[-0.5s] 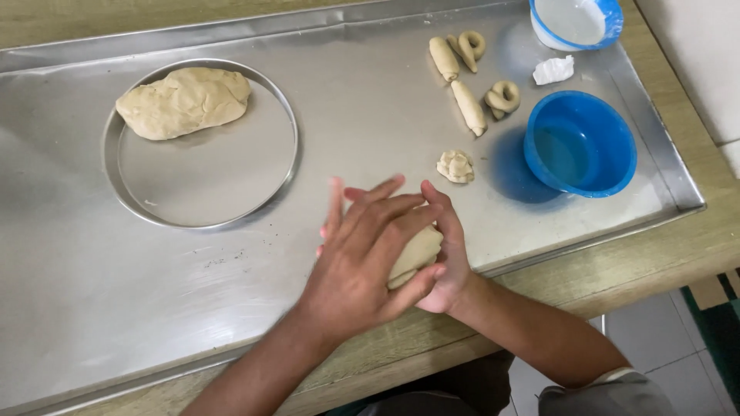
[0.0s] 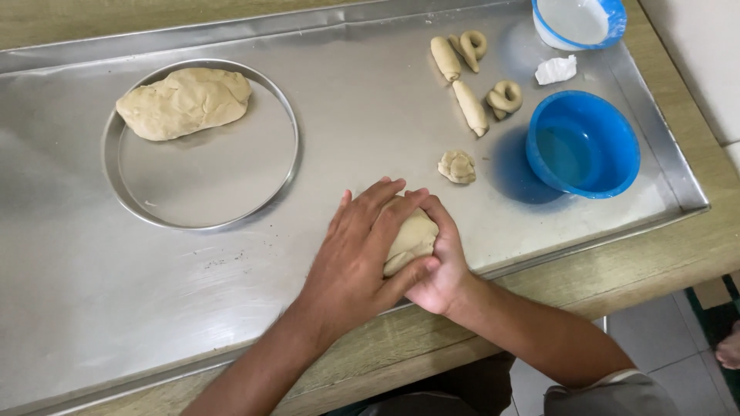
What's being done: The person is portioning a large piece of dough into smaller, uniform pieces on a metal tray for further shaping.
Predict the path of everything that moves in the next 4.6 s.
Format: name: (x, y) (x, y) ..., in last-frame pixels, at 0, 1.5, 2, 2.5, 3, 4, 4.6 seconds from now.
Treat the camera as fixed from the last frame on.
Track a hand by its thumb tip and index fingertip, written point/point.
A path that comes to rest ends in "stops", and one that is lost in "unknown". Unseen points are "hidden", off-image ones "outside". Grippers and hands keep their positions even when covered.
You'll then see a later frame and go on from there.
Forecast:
large round dough ball: (407, 239) (403, 241) (373, 225) (347, 254) (367, 268) (239, 174) (206, 177)
left hand: (434, 263)/(422, 195) (424, 259)/(405, 196) (421, 274)/(371, 182) (358, 227)/(355, 214) (388, 316)/(374, 204) (249, 147)/(225, 162) (358, 229)/(333, 168)
right hand: (416, 189)/(380, 191) (415, 196)/(387, 217) (398, 229)/(377, 196) (372, 294)/(380, 228) (374, 313)/(361, 254) (460, 164)/(455, 146) (452, 156)/(452, 152)

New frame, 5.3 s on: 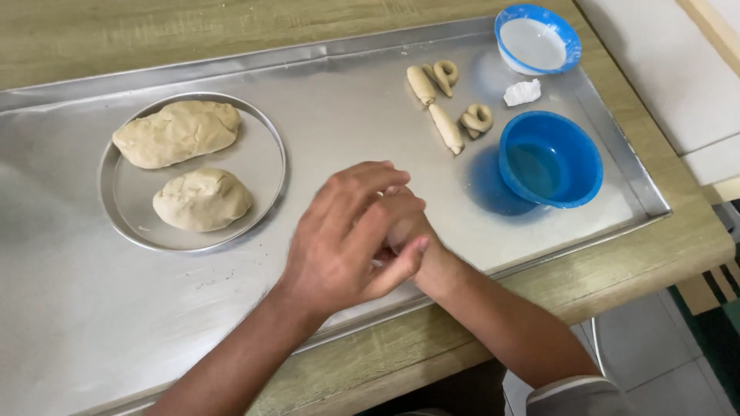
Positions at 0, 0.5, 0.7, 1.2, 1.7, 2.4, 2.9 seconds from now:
left hand: (427, 233)/(412, 205) (378, 206)/(355, 227) (440, 276)/(418, 206) (450, 266)/(418, 203) (409, 227)/(371, 234) (430, 256)/(414, 209) (410, 225)/(385, 215)
right hand: (391, 192)/(346, 174) (384, 187)/(338, 206) (393, 169)/(328, 185) (404, 159)/(347, 168) (387, 172)/(313, 193) (415, 160)/(353, 161) (388, 168)/(327, 187)

